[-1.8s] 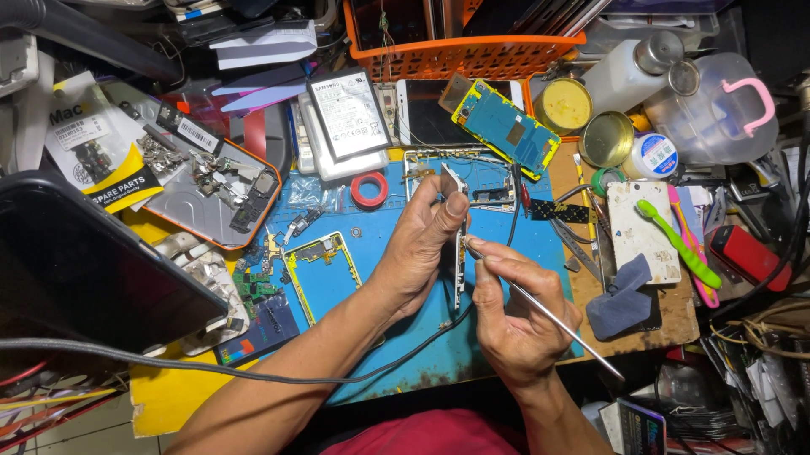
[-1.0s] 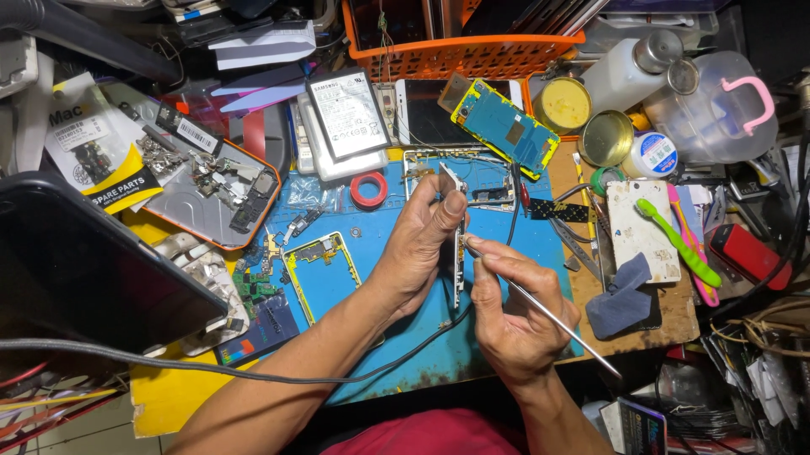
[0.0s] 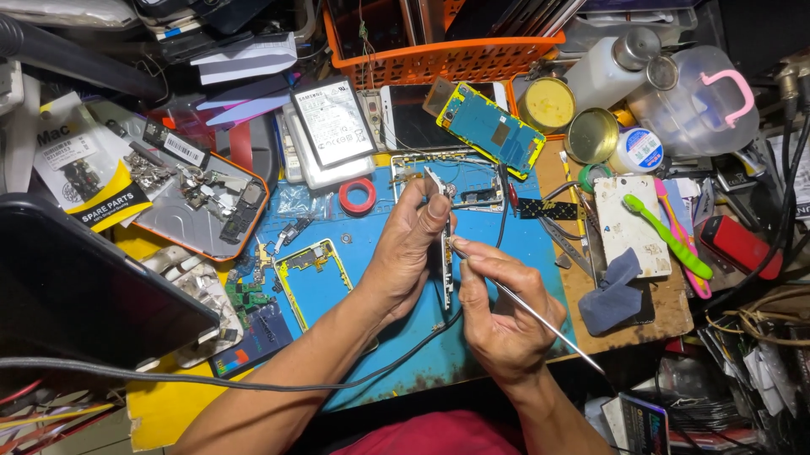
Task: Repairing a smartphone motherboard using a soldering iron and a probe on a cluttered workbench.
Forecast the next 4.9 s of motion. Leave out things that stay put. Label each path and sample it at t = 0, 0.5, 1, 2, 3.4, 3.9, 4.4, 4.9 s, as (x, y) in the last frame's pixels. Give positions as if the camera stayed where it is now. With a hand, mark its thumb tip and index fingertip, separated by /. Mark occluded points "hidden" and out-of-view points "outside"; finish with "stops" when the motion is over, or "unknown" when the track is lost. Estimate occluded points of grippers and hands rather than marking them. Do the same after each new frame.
opened smartphone with white battery: (445, 243) (449, 246) (452, 229) (437, 235) (458, 270) (457, 272) (442, 279) (464, 257)
thin metal pry tool: (532, 313) (539, 315) (521, 233) hidden hidden (527, 229) stops
black charging cable: (285, 388) (285, 388) (285, 388) (311, 387) (337, 373) (336, 366) (319, 369) (310, 431)
left hand: (443, 200)/(442, 205) (453, 210)/(448, 206) (476, 227)/(463, 183) (444, 210)/(487, 205) (493, 241)/(500, 249) (491, 243)/(495, 251) (488, 261)/(481, 229) (479, 283)/(474, 216)
right hand: (463, 268)/(473, 260) (472, 275)/(486, 268) (522, 274)/(522, 252) (505, 189)/(512, 186) (528, 239)/(527, 226) (525, 243)/(523, 229) (521, 283)/(521, 263) (504, 302)/(506, 288)

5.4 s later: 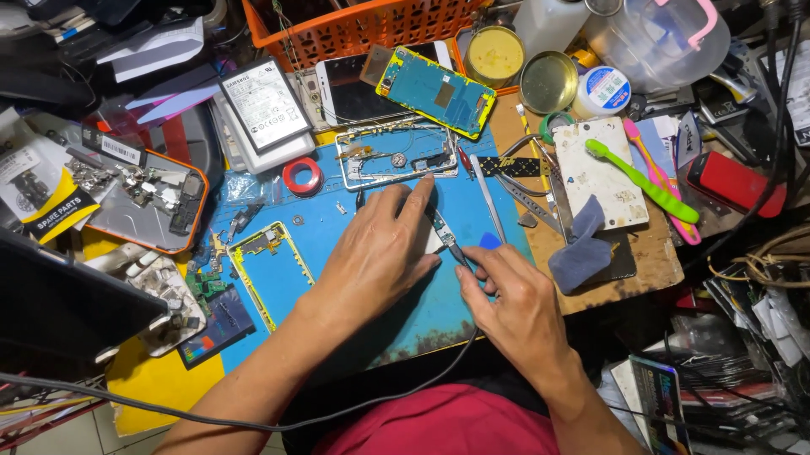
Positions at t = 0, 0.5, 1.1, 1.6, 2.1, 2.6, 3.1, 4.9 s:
opened smartphone with white battery: (433, 234) (393, 250) stops
black charging cable: (266, 427) (256, 405) (242, 388) stops
left hand: (430, 258)/(427, 177) (296, 271)/(316, 234) (188, 433)/(208, 359) (219, 440)/(225, 426) (272, 438)/(262, 420) (203, 408)/(197, 394) (193, 407)/(203, 402) unknown
right hand: (461, 271)/(462, 256) (461, 270)/(463, 248) (417, 272)/(429, 233) (407, 268)/(436, 244) (417, 261)/(434, 242) (441, 253)/(449, 245) (439, 255)/(449, 248) (453, 271)/(455, 261)

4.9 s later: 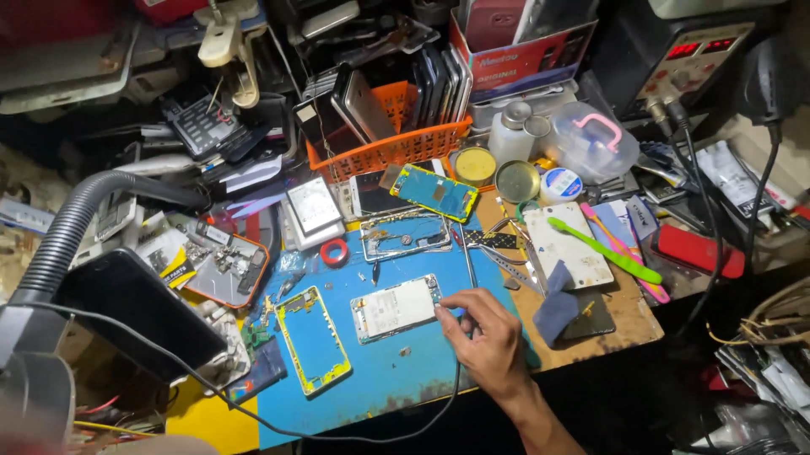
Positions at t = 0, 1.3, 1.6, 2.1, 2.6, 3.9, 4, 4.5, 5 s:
multimeter probe with red lead: hidden (370, 232) (385, 248) (388, 258) (392, 266) (403, 281) stops
grey multimeter probe with black lead: hidden (513, 296) (507, 310) (501, 306) stops
left hand: (232, 96)/(259, 126) (382, 243)/(399, 224) (392, 259)/(403, 253) (399, 270)/(407, 273) (404, 277)/(407, 275) (410, 287)/(412, 285) stops
right hand: (439, 312)/(441, 305) (480, 292)/(484, 283) (475, 301)/(482, 293) (469, 297)/(483, 295) (466, 299)/(480, 297) stops

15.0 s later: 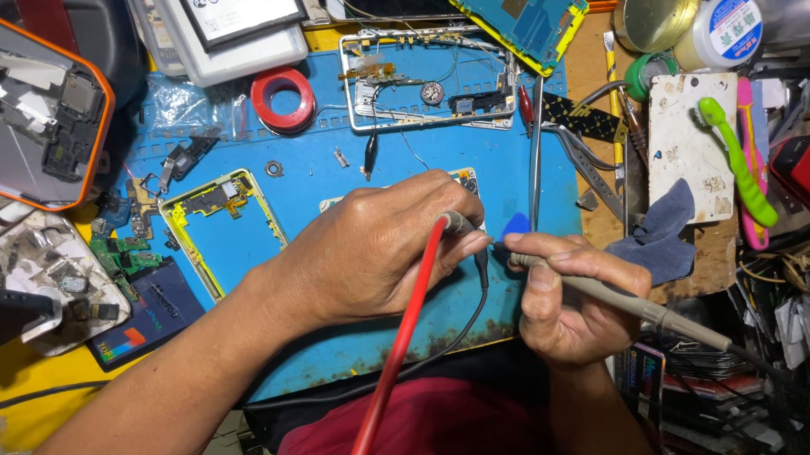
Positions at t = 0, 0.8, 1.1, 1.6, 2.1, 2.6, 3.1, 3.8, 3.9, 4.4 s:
multimeter probe with red lead: (458, 224) (460, 227) (460, 227) (459, 226) (438, 220) (450, 241) (450, 233) stops
grey multimeter probe with black lead: (616, 298) (616, 298) (616, 298) (613, 297) (623, 305) (614, 274) (608, 278) (611, 284) stops
left hand: (481, 239)/(469, 232) (483, 244)/(469, 235) (482, 244)/(470, 234) (482, 241)/(472, 232) (482, 232)/(467, 232) (496, 247)/(478, 250) (492, 242)/(472, 243) stops

